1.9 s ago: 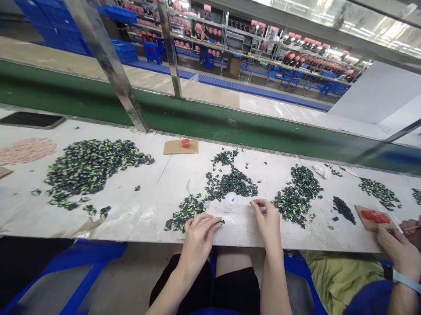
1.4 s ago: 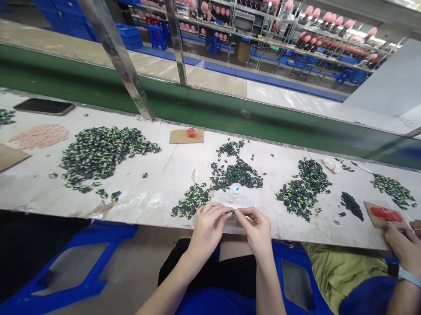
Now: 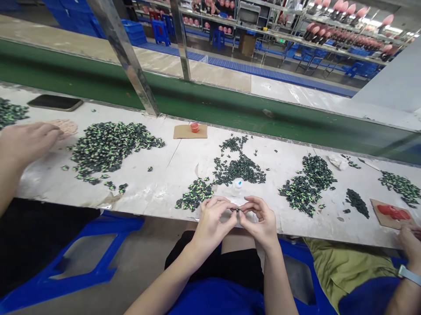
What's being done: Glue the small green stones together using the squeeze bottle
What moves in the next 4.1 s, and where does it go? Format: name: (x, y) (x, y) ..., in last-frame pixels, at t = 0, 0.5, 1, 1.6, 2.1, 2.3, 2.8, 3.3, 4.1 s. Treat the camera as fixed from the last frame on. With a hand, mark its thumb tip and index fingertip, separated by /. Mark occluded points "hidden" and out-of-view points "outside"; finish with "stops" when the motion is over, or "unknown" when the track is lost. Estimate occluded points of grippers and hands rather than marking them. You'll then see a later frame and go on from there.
small squeeze glue bottle with blue tip: (238, 184) (238, 184) (238, 184) (239, 184) (262, 202) (270, 206) (266, 210) (257, 208) (256, 208)
small green and black stone: hidden hidden hidden hidden (220, 188) (234, 199) (231, 208) stops
left hand: (234, 213)/(238, 212) (234, 213)/(237, 204) (206, 194)/(209, 186) (215, 179)/(218, 182) (217, 184)/(219, 190) (232, 198)/(234, 200) (228, 206)/(233, 203) (228, 205)/(232, 206) (228, 205)/(232, 207)
right hand: (238, 214)/(243, 200) (237, 213)/(244, 204) (291, 192)/(291, 191) (232, 194)/(239, 187) (258, 204)/(259, 201) (276, 203)/(268, 200) (261, 204)/(261, 209) (250, 204)/(251, 213) (250, 203)/(251, 211)

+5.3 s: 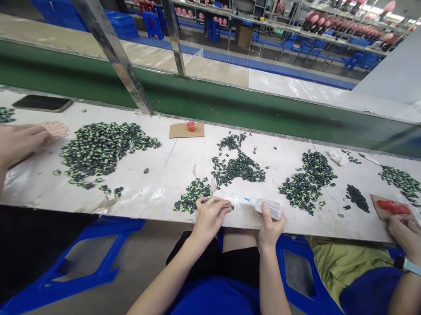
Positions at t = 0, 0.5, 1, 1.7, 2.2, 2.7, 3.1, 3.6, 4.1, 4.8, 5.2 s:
small squeeze glue bottle with blue tip: (267, 207) (225, 194) (225, 193) (225, 193) (225, 193) (225, 193) (225, 193) (225, 193) (225, 193) (228, 195) (264, 196)
small green and black stone: (232, 207) (218, 212) (213, 214) (225, 204) (231, 211) (231, 213) (232, 212) (233, 215) (270, 205) hidden hidden
tiny dark green piece: hidden hidden hidden (237, 202) (234, 210) (233, 211) hidden hidden hidden hidden hidden
left hand: (228, 206)/(231, 208) (214, 211)/(222, 211) (212, 214)/(216, 209) (224, 210)/(226, 201) (227, 215)/(229, 202) (230, 215)/(229, 198) (230, 215)/(230, 198) (232, 218)/(231, 205) (228, 209)/(230, 199) (201, 179)/(209, 179) (216, 186)/(223, 187)
right hand: (261, 202)/(260, 205) (221, 200)/(229, 185) (216, 188)/(213, 189) (242, 204)/(241, 203) (235, 211)/(234, 211) (234, 215)/(234, 214) (235, 215)/(235, 216) (233, 217)/(238, 208) (273, 208)/(273, 207) (224, 200)/(229, 191) (259, 200)/(264, 197)

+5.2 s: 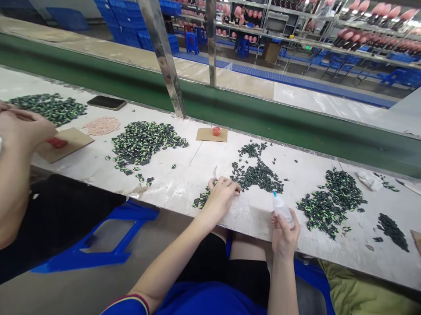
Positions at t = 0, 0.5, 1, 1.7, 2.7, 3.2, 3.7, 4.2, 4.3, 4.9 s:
small squeeze glue bottle with blue tip: (282, 209) (272, 215) (269, 215) (269, 215) (277, 211) (259, 202) stops
small green and black stone: (239, 191) (243, 210) (243, 211) (243, 210) (243, 211) (244, 212) (246, 212) (250, 215) (248, 215) (248, 219)
tiny dark green piece: hidden hidden hidden hidden hidden hidden (283, 182) (252, 213) (251, 214) hidden
left hand: (233, 192)/(239, 194) (240, 212)/(245, 209) (239, 210)/(243, 209) (240, 212)/(242, 209) (239, 211)/(244, 207) (239, 210)/(244, 214) (238, 211)/(244, 212) (243, 213)/(250, 212) (243, 214)/(250, 212) (246, 220)/(251, 218)
right hand: (276, 212)/(280, 211) (270, 210)/(270, 216) (266, 210)/(265, 214) (266, 209)/(265, 214) (270, 211)/(276, 213) (277, 198)/(276, 190) (284, 181)/(283, 182) (254, 218)/(252, 215) (253, 217)/(250, 215) (251, 221)/(252, 221)

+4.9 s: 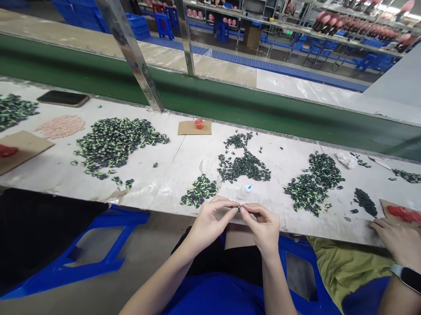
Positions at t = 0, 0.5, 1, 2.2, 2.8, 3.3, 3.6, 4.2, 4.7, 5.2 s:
small squeeze glue bottle with blue tip: (247, 190) (247, 190) (247, 190) (269, 194) (261, 203) (259, 202) (258, 202) (260, 203) (260, 203) (254, 189)
left hand: (236, 209)/(241, 207) (236, 211)/(241, 209) (239, 211)/(244, 209) (230, 200)/(235, 199) (231, 203)/(235, 200) (231, 204)/(235, 201) (231, 204)/(235, 202) (232, 204)/(235, 203) (231, 204)/(235, 203) (228, 204)/(234, 205)
right hand: (241, 209)/(241, 209) (241, 212)/(244, 202) (242, 212)/(246, 201) (263, 198)/(270, 201) (260, 199)/(263, 206) (258, 198)/(261, 206) (258, 198)/(261, 206) (260, 198)/(263, 207) (259, 198)/(262, 206) (244, 193)/(259, 192)

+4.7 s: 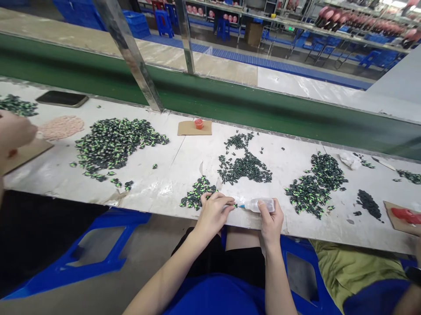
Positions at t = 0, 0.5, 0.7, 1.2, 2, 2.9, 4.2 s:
small squeeze glue bottle with blue tip: (261, 206) (255, 191) (244, 186) stops
small green and black stone: (236, 206) (235, 207) (232, 210) (233, 212) (237, 207) (239, 207) (238, 216)
tiny dark green piece: hidden hidden hidden hidden (271, 185) (241, 206) hidden
left hand: (231, 206)/(236, 205) (229, 206)/(235, 207) (226, 208)/(232, 210) (226, 210)/(232, 211) (232, 207)/(237, 207) (234, 207)/(239, 206) (235, 217)/(238, 215)
right hand: (260, 200)/(263, 208) (245, 196)/(260, 194) (241, 194)/(251, 186) (269, 177)/(268, 180) (271, 186)/(267, 186) (242, 209)/(239, 205) (239, 218)/(239, 208)

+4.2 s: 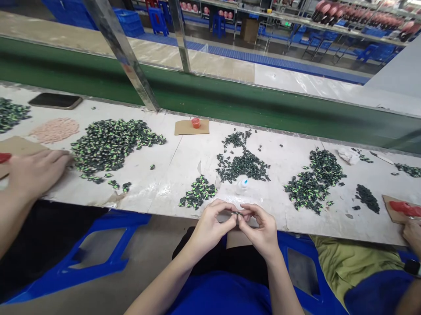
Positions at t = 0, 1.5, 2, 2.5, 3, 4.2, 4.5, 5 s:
small squeeze glue bottle with blue tip: (242, 182) (271, 199) (257, 198) (256, 197) (256, 197) (249, 190) (248, 186) (248, 186)
left hand: (234, 215)/(238, 213) (228, 201)/(235, 202) (228, 202)/(231, 199) (228, 201)/(231, 200) (229, 202)/(231, 201) (228, 200)/(234, 202) (228, 201)/(234, 204) (229, 200)/(233, 200)
right hand: (238, 216)/(238, 205) (272, 197)/(270, 198) (257, 192)/(255, 197) (255, 192)/(254, 197) (256, 192)/(255, 198) (239, 192)/(251, 185) (267, 185)/(271, 180) (275, 177)/(270, 181)

